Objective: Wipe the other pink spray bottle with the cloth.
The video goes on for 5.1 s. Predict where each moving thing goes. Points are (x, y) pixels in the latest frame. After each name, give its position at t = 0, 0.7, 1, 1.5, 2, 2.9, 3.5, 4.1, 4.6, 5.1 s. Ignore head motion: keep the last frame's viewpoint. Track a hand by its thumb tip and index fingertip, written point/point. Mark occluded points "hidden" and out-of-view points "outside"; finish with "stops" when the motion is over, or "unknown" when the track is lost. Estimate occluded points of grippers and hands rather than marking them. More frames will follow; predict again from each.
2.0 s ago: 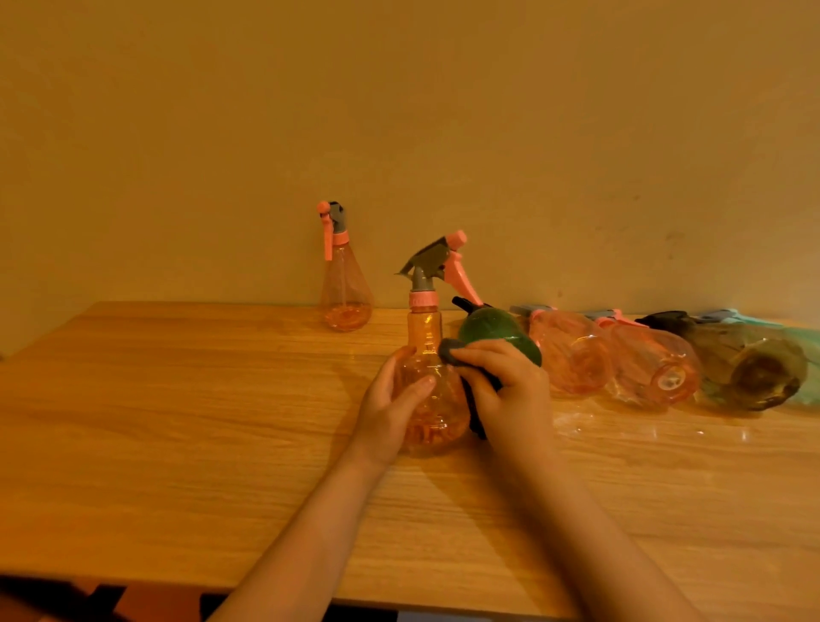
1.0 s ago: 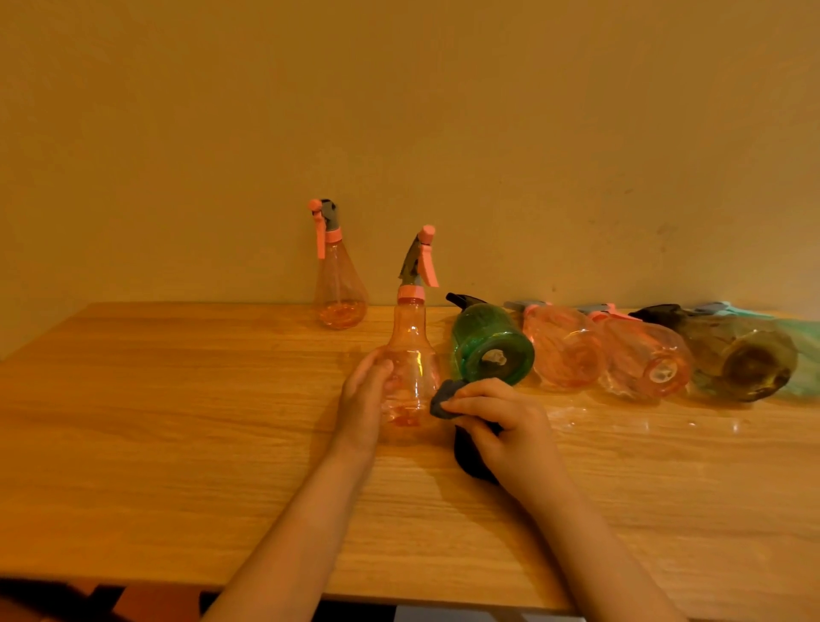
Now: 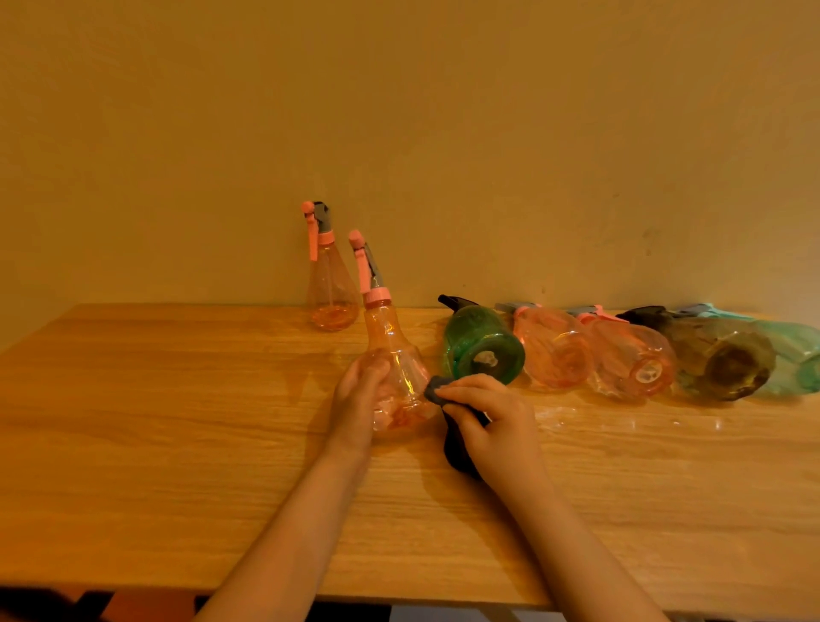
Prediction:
pink spray bottle with rounded body: (392, 364) (419, 376) (413, 373) (396, 365) (389, 363) (402, 366) (405, 366) (402, 367) (389, 359) (375, 389)
dark gray cloth: (456, 426) (460, 387) (447, 353) (457, 434) (454, 433) (455, 437) (460, 433) (461, 436) (462, 432) (451, 428)
left hand: (388, 356)/(394, 348) (416, 368)/(418, 351) (405, 365)/(413, 354) (397, 358)/(388, 337) (405, 356)/(376, 335) (424, 384)/(389, 339) (410, 424)/(395, 370) (393, 391)/(352, 334) (412, 371)/(399, 365) (400, 370)/(392, 379)
right hand: (448, 403)/(432, 387) (451, 361)/(441, 347) (437, 345)/(427, 327) (449, 416)/(435, 396) (449, 409)/(439, 388) (447, 409)/(440, 391) (462, 401)/(457, 384) (463, 401)/(457, 384) (462, 399)/(456, 382) (444, 399)/(437, 380)

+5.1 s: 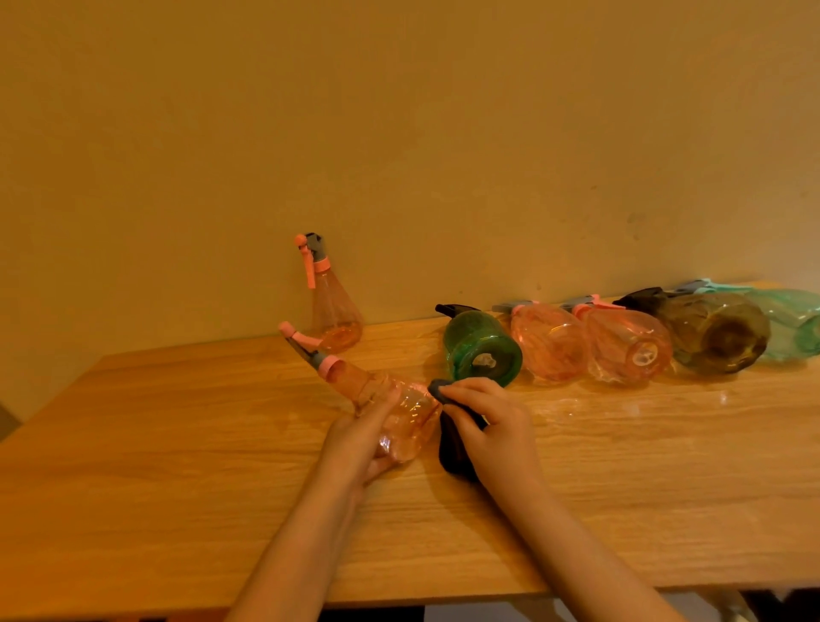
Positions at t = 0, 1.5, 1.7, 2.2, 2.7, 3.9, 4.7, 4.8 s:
pink spray bottle with rounded body: (381, 403) (387, 378) (383, 378) (383, 380) (374, 381) (397, 385) (406, 424) (404, 424)
dark gray cloth: (455, 432) (466, 378) (429, 326) (418, 333) (419, 358) (515, 427) (489, 418) (479, 407)
left hand: (401, 382)/(396, 391) (426, 396)/(395, 314) (421, 404)/(400, 336) (427, 401)/(404, 335) (425, 392)/(400, 336) (442, 413)/(420, 334) (447, 474)/(443, 367) (446, 468)/(432, 364)
right hand: (445, 405)/(437, 387) (457, 340)/(446, 323) (426, 344)/(403, 335) (422, 360)/(396, 349) (426, 374)/(402, 369) (512, 395)/(493, 375) (484, 380)/(465, 366) (469, 368)/(452, 354)

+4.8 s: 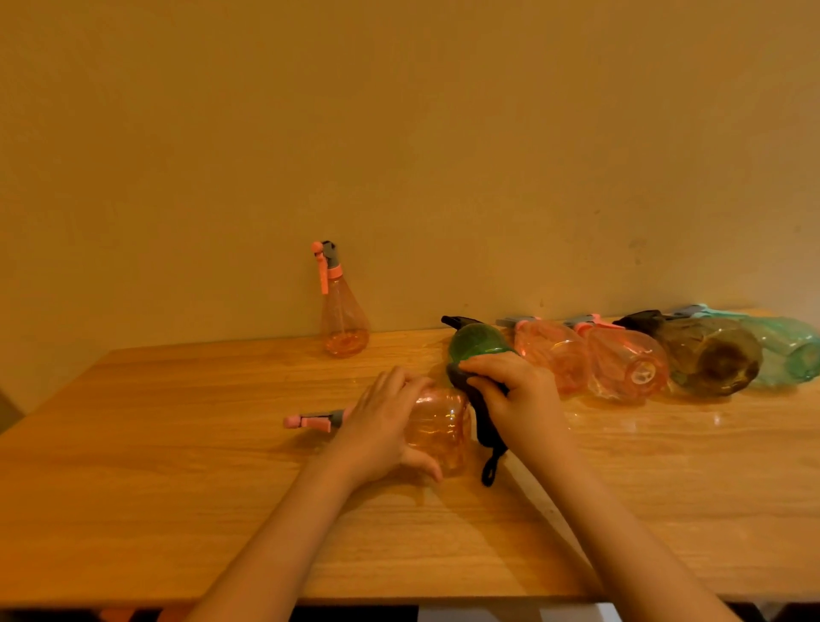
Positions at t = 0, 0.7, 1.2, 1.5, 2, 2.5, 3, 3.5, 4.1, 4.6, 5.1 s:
pink spray bottle with rounded body: (410, 428) (392, 429) (399, 428) (397, 411) (403, 407) (420, 400) (426, 400) (420, 399) (424, 410) stops
dark gray cloth: (484, 415) (461, 406) (466, 432) (459, 461) (451, 436) (459, 382) (443, 340) (450, 363) (444, 359) (445, 367) (450, 370)
left hand: (450, 473)/(439, 372) (394, 414)/(387, 441) (412, 398)/(405, 407) (422, 434)/(381, 384) (413, 432)/(393, 382) (450, 422)/(398, 371) (456, 416)/(401, 373) (449, 427)/(416, 389) (450, 443)/(423, 393) (432, 435)/(420, 387) (444, 444)/(416, 381)
right hand: (475, 377)/(460, 363) (446, 368)/(431, 359) (447, 395)/(429, 389) (451, 426)/(436, 406) (445, 401)/(431, 383) (446, 350)/(443, 338) (436, 340)/(432, 329) (443, 338)/(440, 326) (438, 355)/(433, 339) (440, 357)/(431, 342) (448, 347)/(451, 325)

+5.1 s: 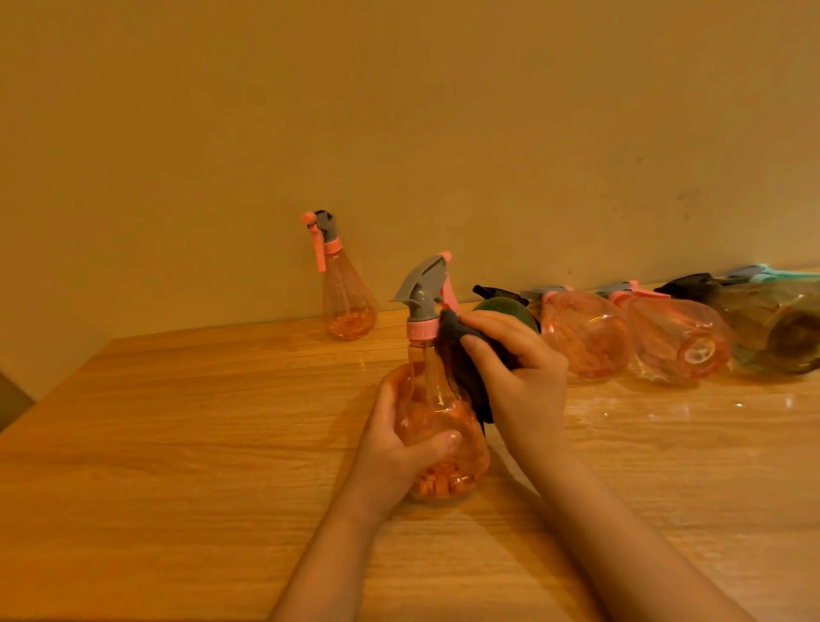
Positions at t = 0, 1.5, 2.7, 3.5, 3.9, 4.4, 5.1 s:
dark gray cloth: (466, 358) (472, 319) (454, 281) (402, 265) (482, 269) (465, 253) (518, 292)
left hand: (461, 445)/(428, 369) (455, 415)/(429, 369) (454, 410)/(426, 362) (461, 428)/(434, 369) (471, 424)/(434, 370) stops
right hand: (464, 330)/(466, 304) (457, 311)/(454, 301) (457, 310)/(441, 282) (414, 289)/(391, 273) (476, 262)/(467, 238) (472, 263)/(447, 241) (519, 257)/(496, 238)

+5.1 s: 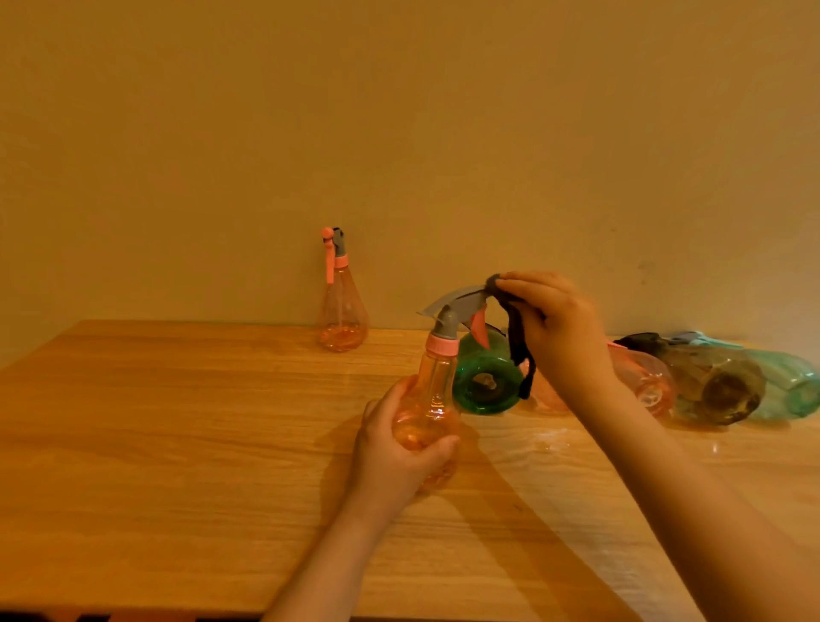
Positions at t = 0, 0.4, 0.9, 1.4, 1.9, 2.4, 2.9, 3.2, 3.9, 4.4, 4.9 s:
pink spray bottle with rounded body: (429, 410) (427, 407) (441, 416) (444, 426) (444, 427) (444, 425) (444, 426) (444, 424) (459, 421) (464, 423) (448, 415)
dark gray cloth: (514, 326) (499, 423) (534, 433) (534, 426) (465, 305) (511, 359) (497, 337) (520, 327) (493, 321) (496, 324) (541, 364)
left hand: (462, 442)/(417, 380) (444, 436)/(395, 369) (458, 451)/(419, 374) (478, 481)/(421, 378) (470, 457)/(445, 404) (467, 441)/(445, 396) (473, 446)/(445, 401) (476, 439)/(447, 400) (493, 429)/(445, 384) (492, 428)/(448, 387) (472, 421)/(442, 392)
right hand: (518, 296)/(501, 278) (502, 390)/(488, 369) (534, 402)/(528, 377) (537, 393)/(534, 369) (489, 302)/(465, 293) (509, 327)/(484, 304) (500, 329)/(476, 309) (514, 289)/(500, 259) (487, 314)/(466, 295) (500, 313)/(480, 296) (539, 327)/(526, 312)

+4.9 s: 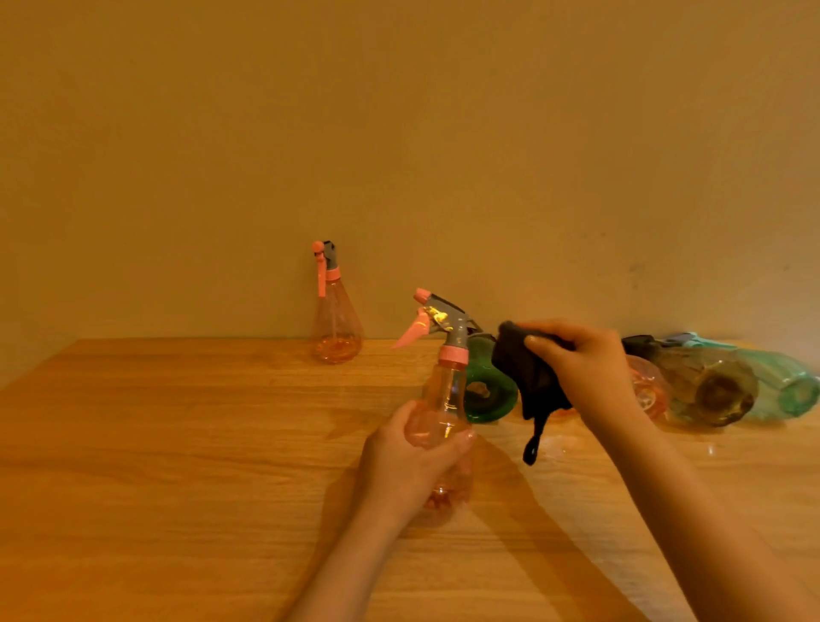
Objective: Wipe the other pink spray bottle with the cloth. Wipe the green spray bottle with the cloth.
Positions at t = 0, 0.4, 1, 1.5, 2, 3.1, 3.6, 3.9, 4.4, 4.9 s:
pink spray bottle with rounded body: (441, 426) (379, 379) (393, 343) (397, 340) (390, 322) stops
dark gray cloth: (532, 372) (499, 435) (503, 438) (504, 437) (511, 435) (532, 415) (547, 409) (545, 415) (530, 419) (535, 418)
dark green spray bottle: (486, 378) (486, 378) (486, 378) (486, 378) (486, 378) (469, 369) (477, 371) (495, 386) (482, 384) (486, 386)
left hand: (464, 432)/(435, 403) (416, 388)/(363, 356) (427, 354)/(358, 332) (422, 396)/(414, 350) (424, 366)/(408, 331) (493, 390)/(459, 351) (497, 391)/(458, 346) (515, 407)/(472, 356) (493, 396)/(470, 351) (492, 415)/(479, 361)
right hand: (528, 336)/(514, 321) (499, 408)/(490, 390) (501, 407)/(498, 392) (503, 406)/(502, 391) (508, 403)/(507, 389) (540, 396)/(539, 375) (562, 391)/(563, 369) (544, 396)/(539, 373) (526, 399)/(522, 377) (529, 397)/(527, 373)

